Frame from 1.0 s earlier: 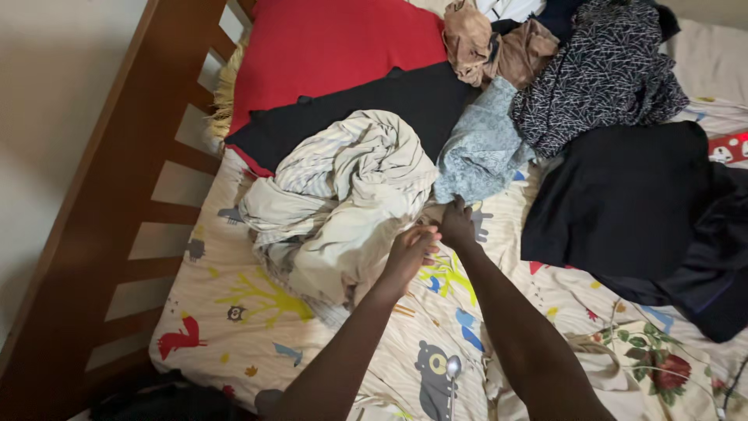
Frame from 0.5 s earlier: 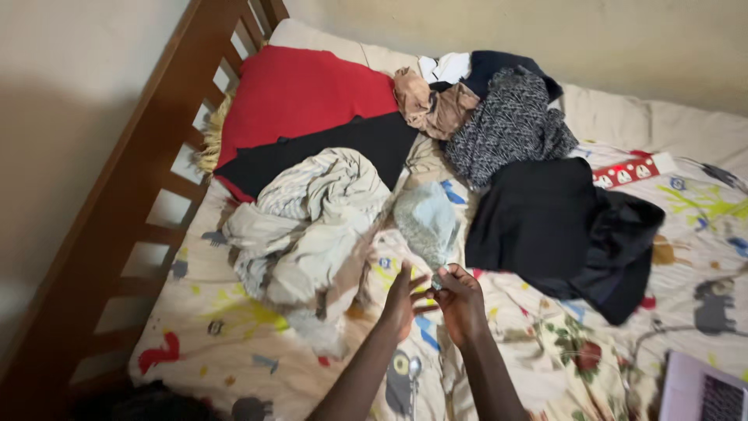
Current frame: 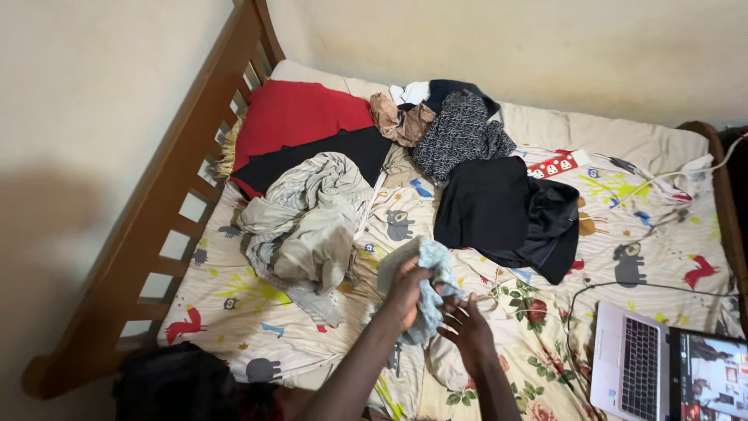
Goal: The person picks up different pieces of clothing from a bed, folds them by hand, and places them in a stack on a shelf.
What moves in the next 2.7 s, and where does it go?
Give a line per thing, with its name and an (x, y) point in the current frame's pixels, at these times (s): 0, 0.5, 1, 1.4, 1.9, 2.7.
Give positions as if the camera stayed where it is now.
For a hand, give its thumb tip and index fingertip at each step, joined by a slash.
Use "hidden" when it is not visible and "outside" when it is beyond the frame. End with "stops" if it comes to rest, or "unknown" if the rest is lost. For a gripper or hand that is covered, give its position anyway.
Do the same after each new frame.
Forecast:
light blue garment: (418, 284) (473, 313) (497, 316) (541, 382) (534, 406) (515, 381)
left hand: (429, 271)/(436, 261) (447, 337)/(467, 331) (487, 310)/(500, 300) (524, 368)/(547, 364) (514, 356)/(515, 338) (484, 331)/(522, 314)
right hand: (474, 297)/(451, 304) (504, 306)/(498, 280) (519, 391)/(513, 362) (594, 395)/(584, 378) outside/(628, 402) (590, 396)/(589, 363)

